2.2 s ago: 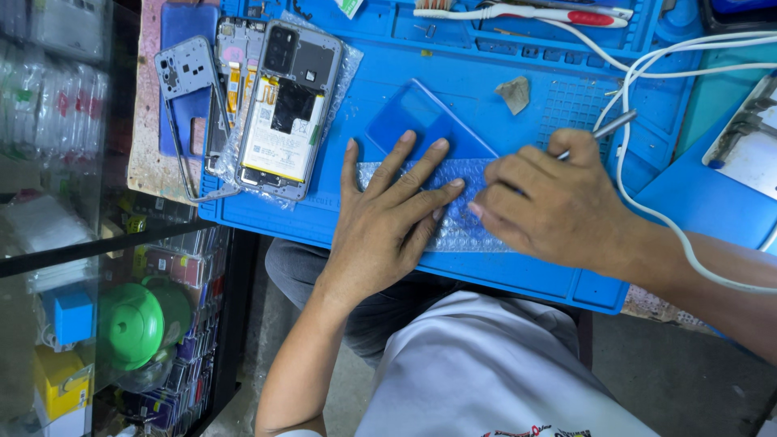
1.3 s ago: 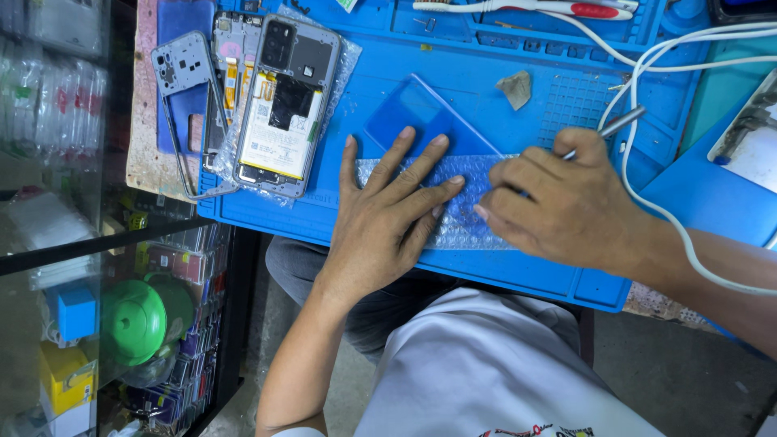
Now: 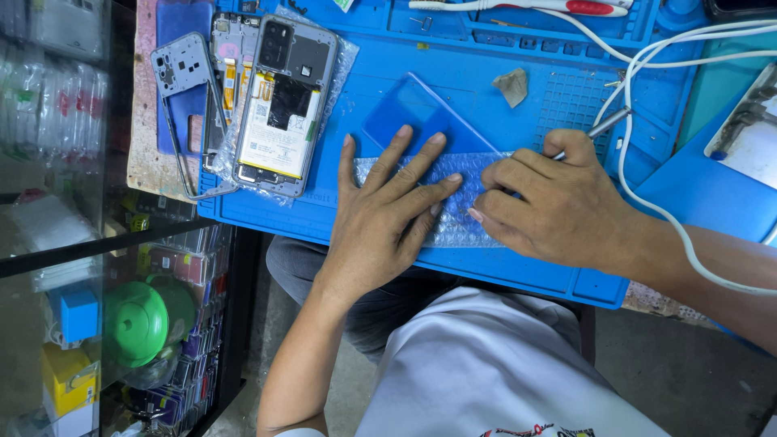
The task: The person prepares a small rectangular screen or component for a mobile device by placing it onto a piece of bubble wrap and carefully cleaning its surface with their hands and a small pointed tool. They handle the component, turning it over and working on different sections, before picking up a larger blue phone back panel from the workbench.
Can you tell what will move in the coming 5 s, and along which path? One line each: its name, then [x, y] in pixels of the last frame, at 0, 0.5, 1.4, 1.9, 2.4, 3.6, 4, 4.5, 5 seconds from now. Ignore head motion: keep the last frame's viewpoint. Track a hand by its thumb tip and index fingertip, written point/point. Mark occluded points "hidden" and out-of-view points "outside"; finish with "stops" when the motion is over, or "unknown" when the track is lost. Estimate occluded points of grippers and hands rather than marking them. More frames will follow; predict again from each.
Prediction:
thin metal pointed tool: [580, 142] [576, 141] [576, 136] [552, 160] [607, 124] [555, 111] stops
translucent blue phone back panel: [444, 148] [444, 148] [444, 148] [444, 148] [441, 150] [454, 120] stops
left hand: [438, 208]/[460, 182] [440, 208]/[460, 182] [439, 209]/[459, 182] [436, 208]/[435, 148] [432, 213]/[447, 188] [448, 219]/[432, 149] stops
right hand: [477, 214]/[494, 208] [475, 213]/[493, 207] [475, 208]/[492, 202] [492, 238]/[462, 225] [512, 175]/[525, 162] [459, 183]/[470, 177] stops

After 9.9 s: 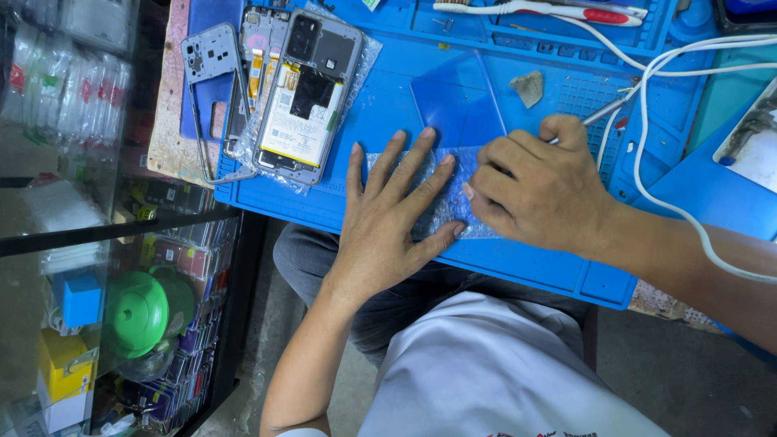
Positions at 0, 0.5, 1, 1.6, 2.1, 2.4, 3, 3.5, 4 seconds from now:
thin metal pointed tool: [571, 131] [560, 138] [566, 133] [565, 133] [560, 137] [562, 135] [561, 133] [561, 134] [593, 110]
left hand: [461, 230]/[449, 163] [461, 231]/[450, 163] [461, 231]/[449, 162] [460, 230]/[449, 162] [460, 230]/[449, 162] [459, 231]/[449, 163] [460, 230]/[448, 162] [459, 230]/[447, 162] [452, 268]/[454, 244]
right hand: [465, 196]/[486, 194] [466, 196]/[485, 194] [465, 197]/[482, 194] [465, 195]/[483, 195] [465, 195]/[481, 194] [463, 197]/[480, 194] [463, 194]/[480, 191] [463, 193]/[479, 189] [482, 150]/[496, 147]

